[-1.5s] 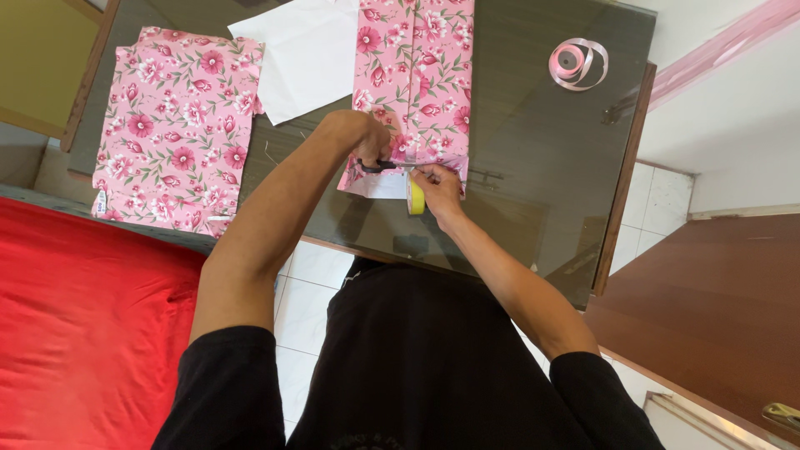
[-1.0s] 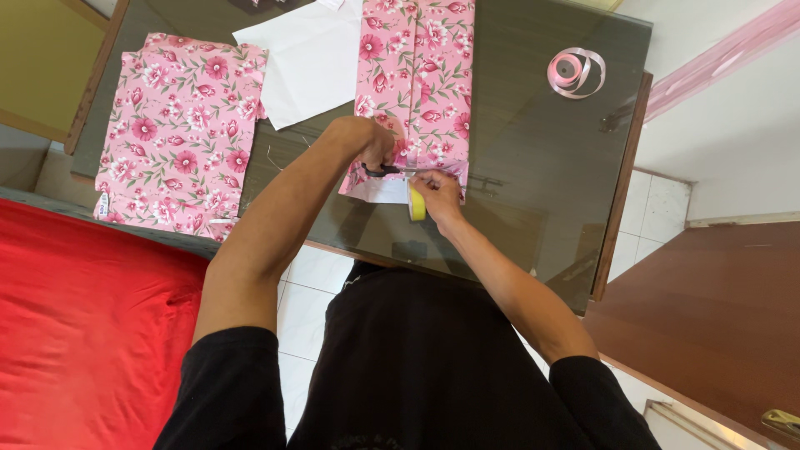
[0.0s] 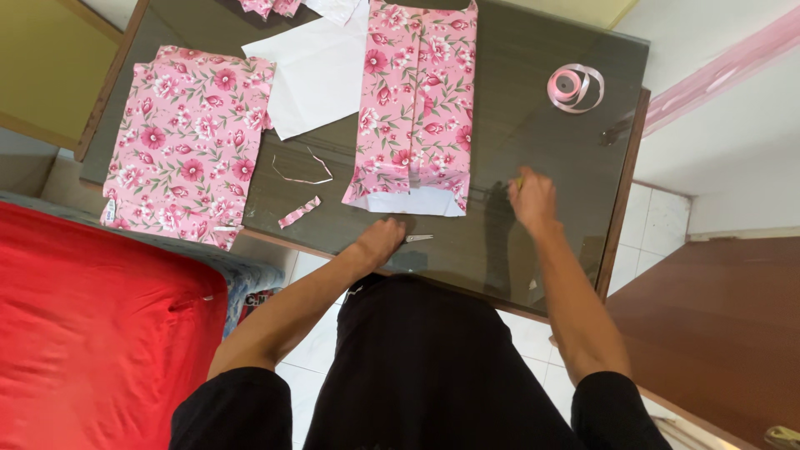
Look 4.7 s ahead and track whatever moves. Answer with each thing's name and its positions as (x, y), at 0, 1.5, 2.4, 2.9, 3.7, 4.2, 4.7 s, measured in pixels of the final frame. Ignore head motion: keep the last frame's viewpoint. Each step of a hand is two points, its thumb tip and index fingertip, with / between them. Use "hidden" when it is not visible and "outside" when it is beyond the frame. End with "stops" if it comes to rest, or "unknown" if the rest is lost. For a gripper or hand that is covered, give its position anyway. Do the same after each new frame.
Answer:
black and pink scissors: (408, 239) (413, 221) stops
yellow tape roll: (518, 188) (437, 193) (422, 178) (422, 177) (420, 181) stops
left hand: (392, 241)/(397, 233) (415, 200)/(404, 166) (418, 199)/(419, 185) (421, 194)/(418, 183) (418, 200)/(415, 191) (417, 197)/(411, 204) (418, 196)/(411, 204)
right hand: (511, 182)/(518, 175) (437, 165)/(434, 166) (426, 152)/(425, 152) (422, 148)/(426, 148) stops

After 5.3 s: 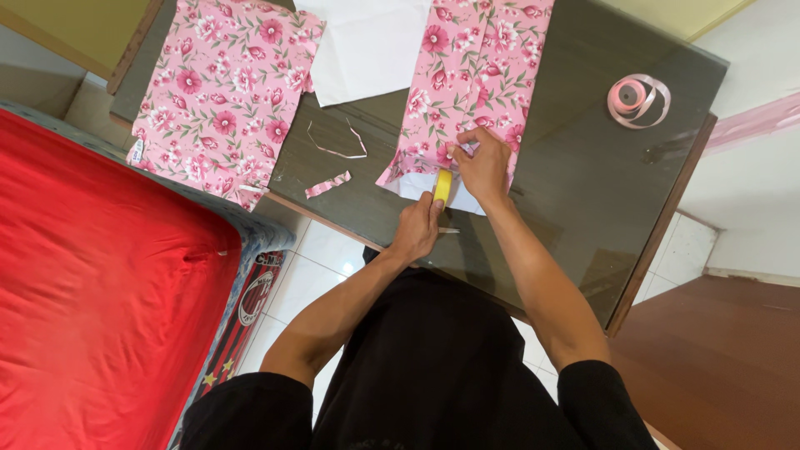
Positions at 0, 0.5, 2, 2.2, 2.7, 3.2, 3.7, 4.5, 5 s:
black and pink scissors: (442, 230) (442, 230) (441, 248) (441, 245) (437, 242) (403, 204) (417, 181) (419, 174) (418, 174)
left hand: (439, 201)/(432, 208) (439, 201)/(432, 207) (422, 229)/(427, 219) (425, 239)/(431, 225) (411, 238)/(428, 223) (376, 212)/(384, 200) (394, 185)/(393, 178) (395, 174)/(392, 168) (393, 174)/(397, 172)
right hand: (452, 147)/(461, 142) (452, 159)/(449, 150) (454, 183)/(457, 172) (456, 183)/(459, 172) (457, 184)/(462, 172) (455, 187)/(460, 174) stops

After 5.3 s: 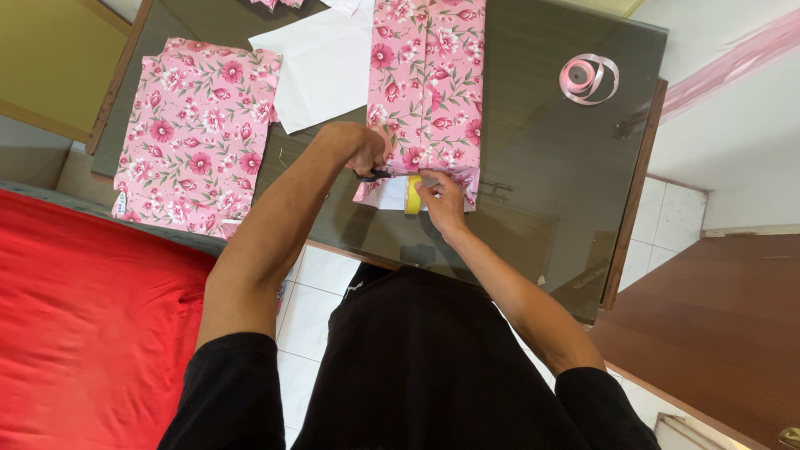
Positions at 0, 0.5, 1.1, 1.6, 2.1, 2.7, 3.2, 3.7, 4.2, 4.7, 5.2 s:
black and pink scissors: (381, 174) (391, 174) (382, 216) (408, 239) stops
yellow tape roll: (412, 195) (415, 208) (478, 179) (545, 195) (539, 198) stops
box wrapped in pink floral paper: (424, 89) (424, 89) (424, 89) (424, 89) (424, 89) (424, 89) (424, 89) (424, 89) (427, 112) (430, 106) (431, 116)
left hand: (364, 180)/(371, 178) (367, 179)/(369, 172) (368, 230)/(371, 216) (396, 241)/(404, 227) (412, 173)/(418, 146) (405, 179)/(419, 157) (357, 174)/(346, 155) (342, 199)/(353, 177) (374, 190)/(381, 184) (370, 165)/(375, 163) (384, 150)/(386, 141)
right hand: (417, 186)/(421, 173) (415, 192)/(417, 183) (484, 163)/(482, 156) (516, 188)/(523, 182) (426, 175)/(425, 154) (429, 176)/(426, 161) (476, 163)/(490, 143) (490, 205)/(470, 188) (478, 196)/(472, 192) (483, 176)/(481, 173) (482, 155)/(488, 150)

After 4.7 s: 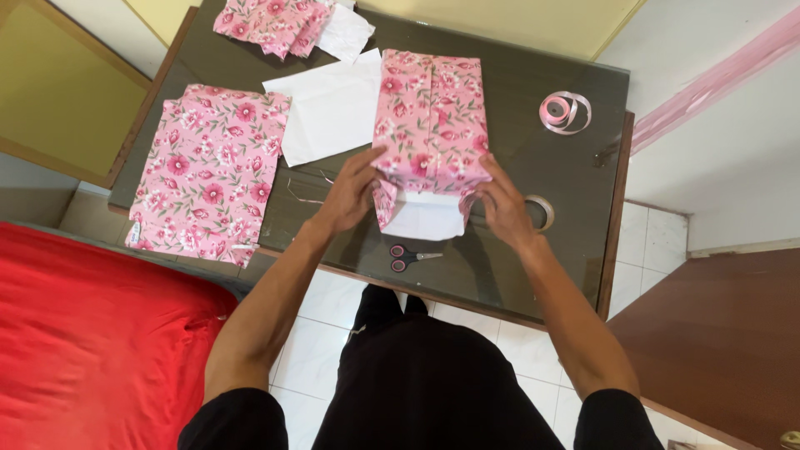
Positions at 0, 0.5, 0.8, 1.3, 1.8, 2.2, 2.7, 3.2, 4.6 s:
box wrapped in pink floral paper: (431, 125) (432, 130) (430, 123) (430, 124) (427, 126) (427, 124) (430, 119) (430, 112) (445, 110)
left hand: (374, 185)/(379, 182) (387, 169)/(390, 161) (390, 177)/(393, 164) (391, 212)/(395, 206) (379, 223)/(390, 212) (390, 220)/(394, 211) (389, 202)/(397, 190) (391, 188)/(398, 172) (389, 208)/(388, 201)
right hand: (480, 194)/(478, 190) (478, 173)/(484, 168) (473, 177)/(477, 170) (467, 209)/(466, 209) (462, 226)/(460, 209) (463, 217)/(464, 215) (467, 200)/(468, 194) (463, 192)/(462, 167) (453, 223)/(464, 207)

